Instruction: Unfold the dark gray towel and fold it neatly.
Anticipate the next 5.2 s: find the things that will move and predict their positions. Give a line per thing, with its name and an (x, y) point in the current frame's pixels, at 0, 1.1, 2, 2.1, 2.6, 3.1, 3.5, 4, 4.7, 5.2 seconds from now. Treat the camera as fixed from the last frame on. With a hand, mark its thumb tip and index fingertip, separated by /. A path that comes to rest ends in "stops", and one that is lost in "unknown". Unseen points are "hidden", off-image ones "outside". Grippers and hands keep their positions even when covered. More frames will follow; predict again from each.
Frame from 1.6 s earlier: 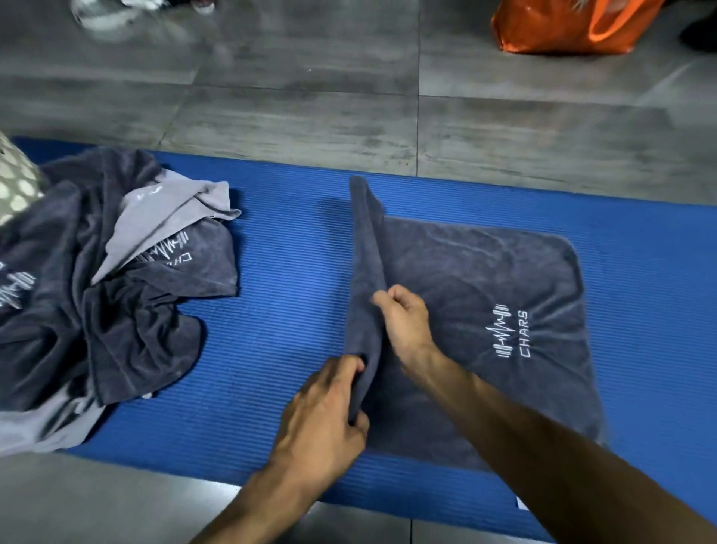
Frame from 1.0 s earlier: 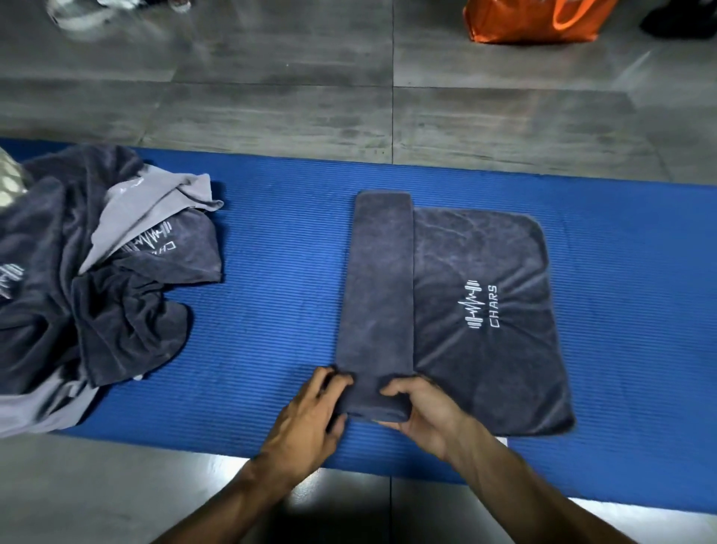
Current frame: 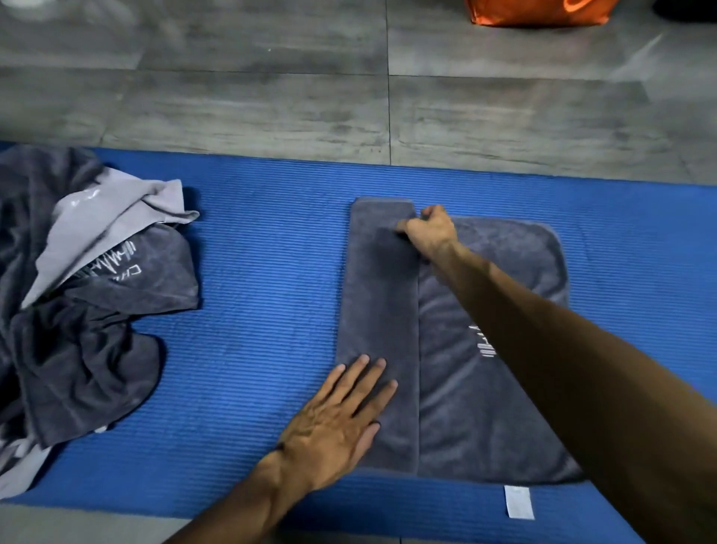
dark gray towel with white logo: (448, 342) (446, 340) (496, 345) (501, 349) (486, 353) (369, 356) (362, 356) (370, 355) (387, 408) (378, 407)
left hand: (373, 423)/(385, 380) (380, 416)/(380, 371) (503, 444)/(487, 412) (470, 427)/(457, 397) (423, 415)/(415, 410) (256, 335)/(253, 312) (270, 357)/(268, 317) (250, 347)/(244, 328) (273, 510)/(270, 464) (280, 455)/(258, 442)
right hand: (395, 225)/(412, 218) (351, 250)/(374, 223) (485, 294)/(472, 298) (492, 310)/(480, 313) (461, 379)/(461, 370) (390, 346)/(381, 336) (439, 285)/(433, 269) (452, 272)/(453, 258) (516, 379)/(519, 358) (459, 340)/(449, 330)

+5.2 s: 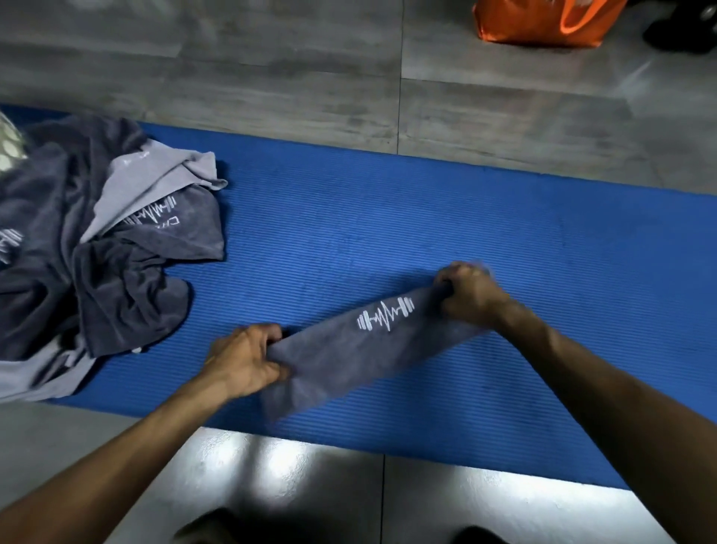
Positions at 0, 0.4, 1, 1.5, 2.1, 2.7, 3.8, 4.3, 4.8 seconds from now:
dark gray towel with white logo: (373, 342) (387, 269) (387, 329) (389, 328) (385, 322) (386, 323) (389, 329) (389, 331) (380, 322)
left hand: (291, 370)/(274, 357) (353, 363)/(370, 346) (329, 436)/(368, 379) (364, 363)/(361, 377) (354, 332)/(359, 361) (356, 334)/(354, 356) (356, 375)/(376, 320) (366, 329)/(367, 324) (360, 302)/(360, 319)
right hand: (445, 296)/(437, 289) (459, 288)/(448, 242) (394, 425)/(377, 378) (411, 358)/(402, 361) (419, 327)/(418, 355) (401, 317)/(411, 318) (416, 373)/(408, 329) (407, 321)/(405, 316) (396, 295)/(413, 312)

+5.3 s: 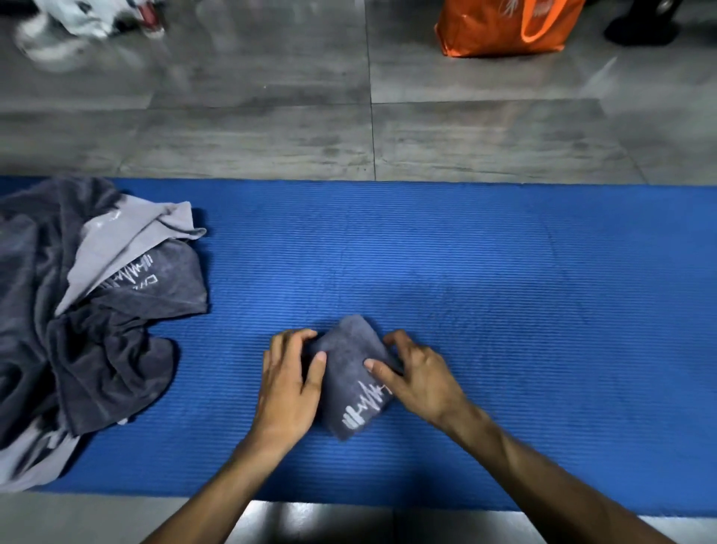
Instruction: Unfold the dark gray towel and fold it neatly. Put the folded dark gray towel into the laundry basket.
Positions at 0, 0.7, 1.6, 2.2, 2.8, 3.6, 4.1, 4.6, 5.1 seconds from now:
dark gray towel with white logo: (353, 376) (341, 357) (349, 365) (345, 380) (324, 296) hidden hidden hidden hidden
left hand: (327, 357)/(323, 344) (345, 389)/(347, 348) (365, 367)/(339, 351) (334, 358)/(335, 347) (311, 281)/(310, 277) unknown
right hand: (368, 364)/(386, 350) (355, 380)/(352, 344) (370, 368)/(384, 324) (354, 350)/(355, 338) (340, 255)/(336, 267) unknown

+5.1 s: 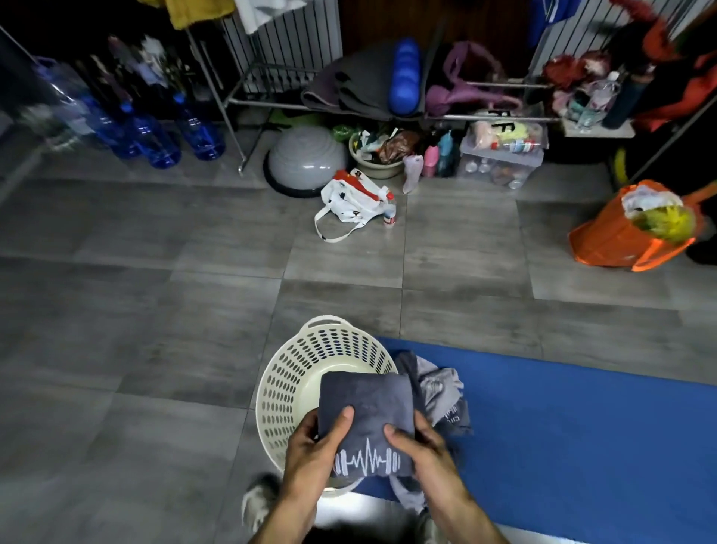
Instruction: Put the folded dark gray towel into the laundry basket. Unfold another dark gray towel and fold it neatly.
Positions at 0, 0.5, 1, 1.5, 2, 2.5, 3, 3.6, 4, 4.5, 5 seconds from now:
dark gray towel with white logo: (366, 424) (308, 402) (318, 393) stops
left hand: (352, 415)/(348, 411) (287, 401)/(288, 390) (304, 397)/(304, 392) (313, 399)/(313, 392) (312, 402)/(307, 383) (317, 402)/(309, 384) (305, 394)/(299, 372) (279, 414)/(271, 369) (284, 449)/(269, 390) (290, 517)/(272, 443) outside
right hand: (383, 437)/(386, 407) (318, 413)/(327, 401) (327, 400)/(331, 396) (332, 397)/(338, 394) (328, 397)/(334, 393) (328, 395)/(338, 391) (327, 405)/(343, 392) (320, 433)/(336, 393) (329, 490)/(353, 424) outside/(355, 504) outside

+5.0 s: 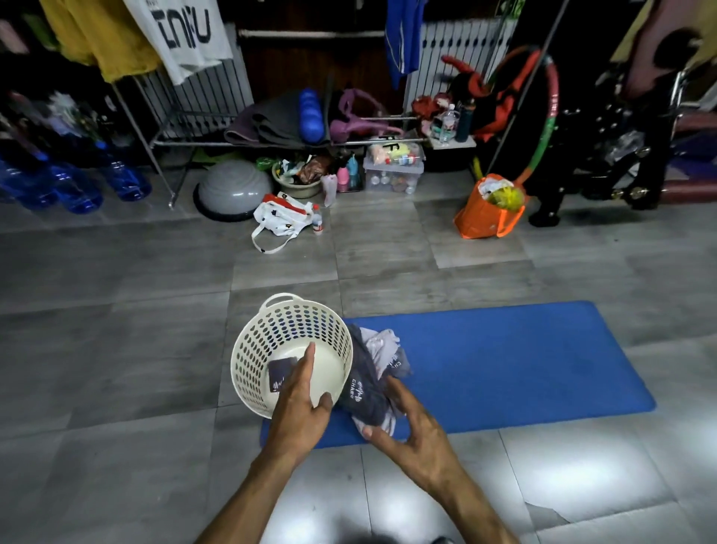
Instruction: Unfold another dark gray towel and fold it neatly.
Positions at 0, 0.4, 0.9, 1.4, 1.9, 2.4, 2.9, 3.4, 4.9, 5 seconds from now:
dark gray towel with white logo: (395, 376) (395, 376) (395, 376) (395, 376) (395, 376) (395, 376) (395, 376) (395, 376) (414, 373) (433, 367)
left hand: (327, 395)/(311, 341) (436, 427)/(414, 376) (577, 427)/(545, 376) (542, 349)/(518, 321) (534, 342)/(513, 322) (522, 367)/(509, 349) (489, 381)/(485, 364) (474, 389)/(468, 371) (433, 378)/(436, 375) (450, 368)/(457, 365)
right hand: (363, 431)/(383, 375) (536, 495)/(535, 427) (696, 478)/(659, 413) (620, 350)/(600, 328) (591, 337)/(574, 323) (555, 371)/(544, 361) (511, 397)/(501, 381) (497, 402)/(496, 381) (469, 392)/(459, 375) (471, 388)/(464, 368)

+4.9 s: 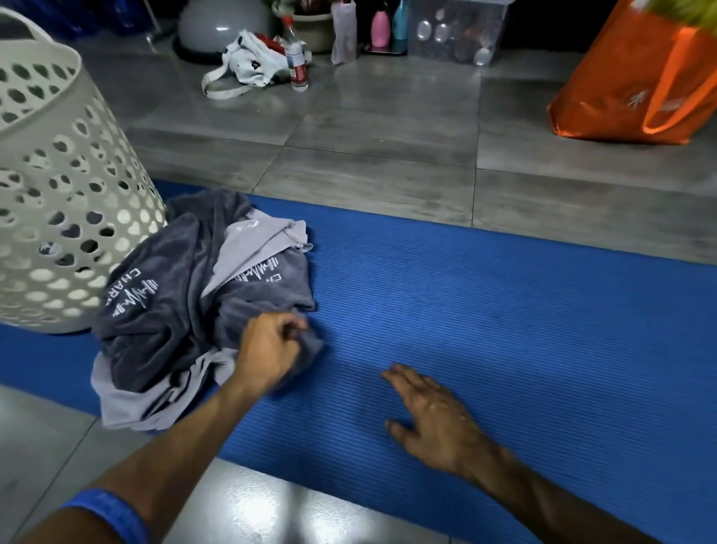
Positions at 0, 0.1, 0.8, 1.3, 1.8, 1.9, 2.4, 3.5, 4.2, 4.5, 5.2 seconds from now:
dark gray towel with white logo: (269, 308) (315, 307) (504, 369) (437, 359) (441, 349) (446, 358) (536, 395) (556, 408) (572, 428) (517, 408) (556, 367)
left hand: (302, 333)/(316, 331) (353, 321)/(373, 318) (460, 394)/(468, 350) (424, 391)/(425, 359) (291, 284)/(286, 274) (304, 300)/(287, 277) (607, 458)/(595, 423) (552, 383)/(550, 382) (675, 363)/(688, 344) (600, 277)/(609, 266) (405, 268)/(401, 252)
right hand: (385, 415)/(383, 357) (394, 407)/(402, 341) (691, 385)/(686, 378) (553, 386)/(546, 371) (637, 370)/(644, 367) (612, 379)/(628, 381) (690, 439)/(691, 437) outside (714, 368)/(694, 324) (534, 449)/(536, 438) outside

